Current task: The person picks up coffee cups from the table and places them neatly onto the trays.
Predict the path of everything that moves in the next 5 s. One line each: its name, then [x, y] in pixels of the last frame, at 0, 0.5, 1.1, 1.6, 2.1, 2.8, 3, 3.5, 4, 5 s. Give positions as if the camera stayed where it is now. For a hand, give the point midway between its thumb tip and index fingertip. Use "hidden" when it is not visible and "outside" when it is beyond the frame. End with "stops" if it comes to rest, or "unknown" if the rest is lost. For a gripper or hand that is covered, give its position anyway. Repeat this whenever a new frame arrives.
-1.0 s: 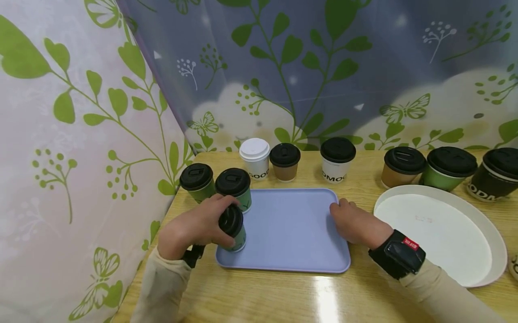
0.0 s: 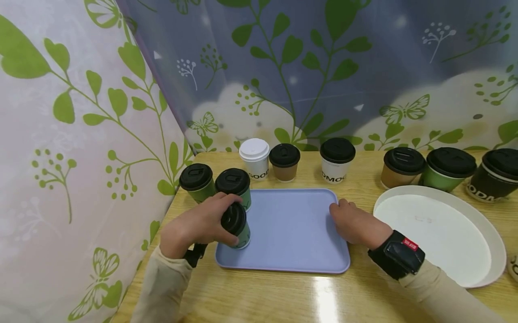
green coffee cup with black lid: [234, 225] [235, 226] [235, 227] [232, 229] [231, 230] [230, 230] [228, 230] stops

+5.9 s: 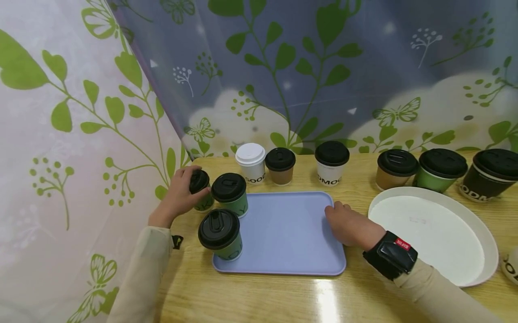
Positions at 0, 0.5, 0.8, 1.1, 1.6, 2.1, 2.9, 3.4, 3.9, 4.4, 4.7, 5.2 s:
green coffee cup with black lid: [200, 190] [197, 190] [190, 179] [191, 173] [179, 165] [205, 153] [249, 161] [262, 164] [271, 166] [275, 166] [275, 165] [276, 174]
left hand: [209, 177] [203, 175] [195, 165] [196, 159] [187, 152] [213, 141] [256, 148] [271, 153] [280, 154] [284, 157] [285, 156] [289, 169]

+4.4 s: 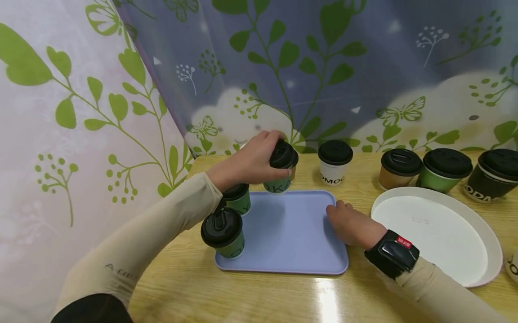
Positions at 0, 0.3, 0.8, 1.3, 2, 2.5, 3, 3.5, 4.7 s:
green coffee cup with black lid: [278, 165] [279, 163] [280, 173] [278, 178] [277, 184] [275, 188] [275, 193] [274, 197] [271, 189]
left hand: [287, 156] [288, 155] [292, 168] [291, 174] [289, 180] [286, 185] [286, 190] [286, 193] [283, 186]

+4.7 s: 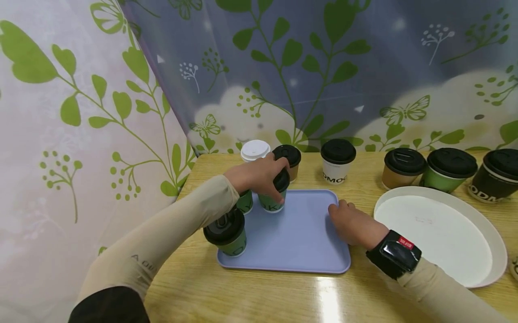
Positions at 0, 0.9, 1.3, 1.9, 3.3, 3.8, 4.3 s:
left hand: [286, 185] [284, 186] [285, 186] [285, 188] [279, 151] [267, 146] [266, 148]

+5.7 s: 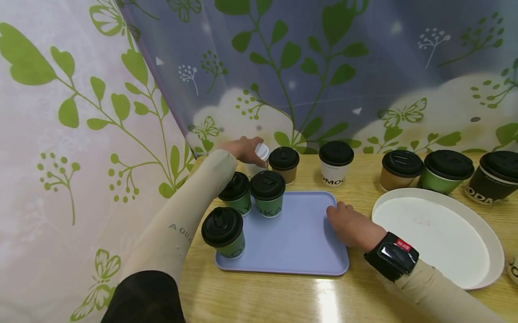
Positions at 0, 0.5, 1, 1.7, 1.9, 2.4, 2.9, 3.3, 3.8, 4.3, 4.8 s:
white coffee cup with white lid: [257, 161] [257, 161] [257, 157] [254, 139] [254, 135] [257, 134] [267, 160] [275, 182] [280, 200] [283, 215] [283, 228]
left hand: [264, 152] [264, 152] [263, 146] [259, 129] [259, 124] [259, 124] [269, 148] [279, 172] [284, 191] [287, 207] [288, 219]

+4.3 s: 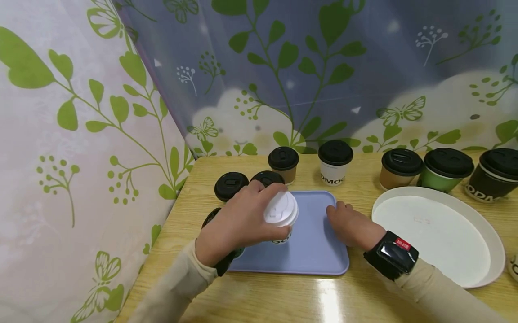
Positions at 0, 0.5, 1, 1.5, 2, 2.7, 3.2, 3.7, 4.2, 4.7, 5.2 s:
white coffee cup with white lid: [280, 215] [280, 228] [278, 227] [276, 228] stops
left hand: [286, 207] [287, 219] [285, 219] [284, 220] [282, 219] [279, 218] [279, 219] [280, 220] [281, 221] [282, 221] [286, 210]

